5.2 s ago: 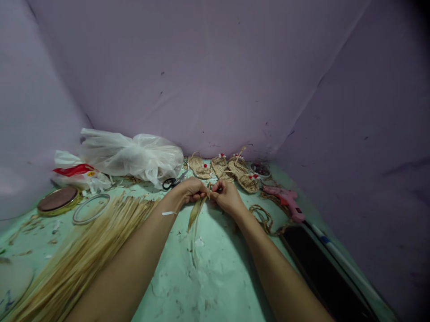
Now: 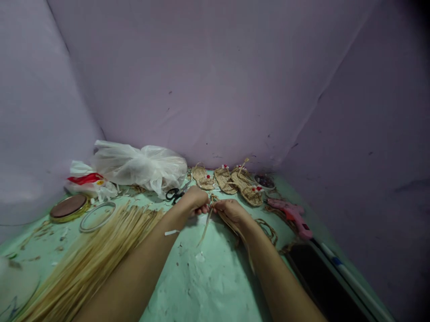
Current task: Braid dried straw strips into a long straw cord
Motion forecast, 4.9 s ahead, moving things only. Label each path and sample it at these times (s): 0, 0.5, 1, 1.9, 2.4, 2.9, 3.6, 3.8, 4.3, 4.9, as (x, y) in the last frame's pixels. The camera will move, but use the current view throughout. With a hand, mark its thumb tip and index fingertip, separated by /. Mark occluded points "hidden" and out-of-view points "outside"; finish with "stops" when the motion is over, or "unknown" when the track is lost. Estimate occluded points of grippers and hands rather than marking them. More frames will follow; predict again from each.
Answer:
dried straw strip: hidden hidden hidden hidden hidden (132, 261) (179, 240) (183, 238) (178, 251) (202, 252)

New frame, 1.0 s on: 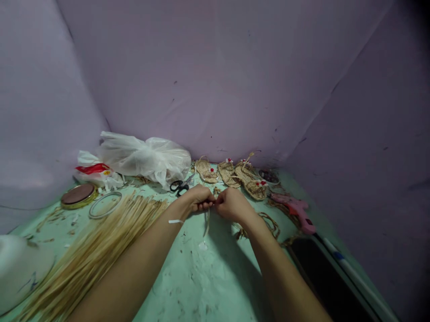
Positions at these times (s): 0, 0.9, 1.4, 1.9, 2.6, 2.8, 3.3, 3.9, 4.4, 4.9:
dried straw strip: hidden hidden hidden (138, 246) (182, 229) (187, 228) (182, 240) (204, 241) (219, 249) (247, 236)
left hand: (213, 203)/(211, 203) (210, 205)/(209, 207) (188, 187)/(188, 187) (159, 212)/(159, 210) (203, 202)/(202, 203) (210, 205)/(209, 205) (212, 205)/(209, 206) (213, 206)/(210, 205) (214, 209)/(210, 207) (217, 205)/(218, 202)

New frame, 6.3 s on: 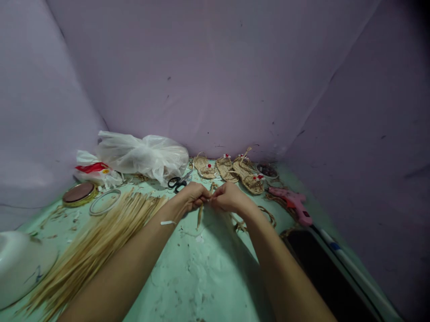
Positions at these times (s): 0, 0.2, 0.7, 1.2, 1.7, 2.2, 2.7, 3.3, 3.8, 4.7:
left hand: (210, 197)/(203, 194) (210, 197)/(206, 196) (209, 200)/(204, 199) (212, 200)/(206, 202) (212, 200)/(208, 202) (209, 199)/(207, 199) (207, 199)/(206, 200) (208, 204)/(206, 203) (211, 197)/(211, 201) (208, 199)/(205, 199)
right hand: (214, 201)/(214, 203) (226, 192)/(226, 195) (237, 250)/(241, 257) (244, 249)/(245, 266) (245, 251)/(246, 269) (251, 234)/(249, 247) (208, 199)/(206, 201) (211, 200)/(211, 201) (212, 200)/(211, 201) (209, 204)/(208, 209)

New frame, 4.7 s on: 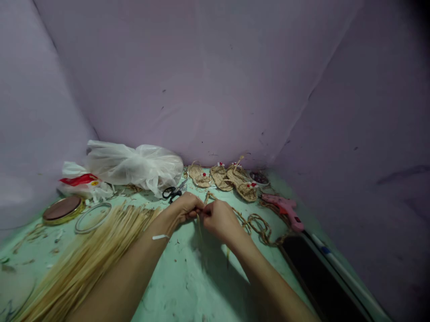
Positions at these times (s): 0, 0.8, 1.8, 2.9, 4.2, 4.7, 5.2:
left hand: (204, 210)/(201, 209) (206, 206)/(199, 206) (208, 216)/(204, 216) (206, 213)/(202, 214) (208, 215)/(208, 218) (197, 205)/(197, 202) (209, 213)/(209, 216)
right hand: (205, 215)/(205, 219) (256, 207)/(252, 206) (235, 260)/(227, 255) (238, 251)/(234, 248) (211, 211)/(212, 212) (211, 209)/(213, 211) (212, 213)/(211, 215)

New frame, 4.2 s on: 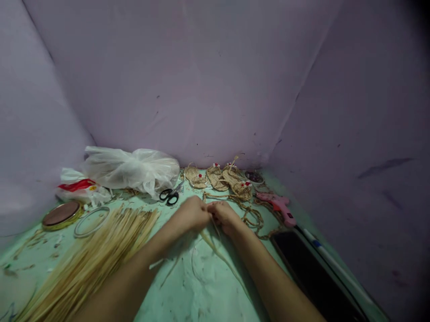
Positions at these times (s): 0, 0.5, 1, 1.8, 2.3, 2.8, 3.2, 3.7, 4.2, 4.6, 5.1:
left hand: (204, 215)/(203, 218) (193, 206)/(193, 203) (205, 213)/(204, 216) (205, 212)/(201, 213) (203, 216)/(200, 218) unknown
right hand: (207, 211)/(208, 212) (207, 209)/(208, 211) (207, 214)/(207, 215) (211, 211)/(210, 212) (206, 214)/(207, 217) (208, 216)/(207, 215) (206, 214)/(207, 216) (210, 215)/(210, 216) (208, 212)/(208, 214) (205, 215)/(206, 218) (211, 205)/(216, 208)

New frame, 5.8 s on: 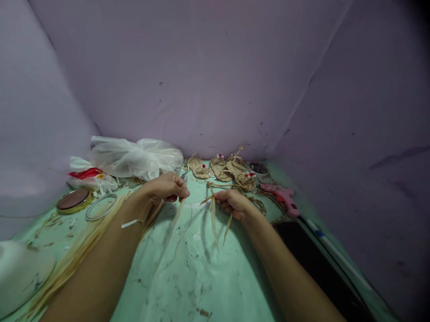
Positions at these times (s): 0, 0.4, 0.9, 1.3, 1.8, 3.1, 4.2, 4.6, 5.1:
dried straw strip: (171, 234) (173, 238) (195, 243) (200, 240) (197, 238) hidden hidden hidden hidden
left hand: (190, 196)/(184, 198) (189, 206)/(189, 206) (208, 202)/(207, 205) (211, 201)/(208, 206) (207, 203)/(207, 207) (217, 202)/(210, 208) (211, 204)/(208, 205) (208, 203)/(205, 204) (207, 201)/(200, 201)
right hand: (215, 196)/(217, 199) (212, 202)/(212, 204) (212, 202)/(212, 203) (212, 202)/(212, 203) (211, 202)/(211, 203) (212, 203)/(212, 205) (214, 204)/(217, 207) (209, 206)/(210, 209) (217, 201)/(214, 197)

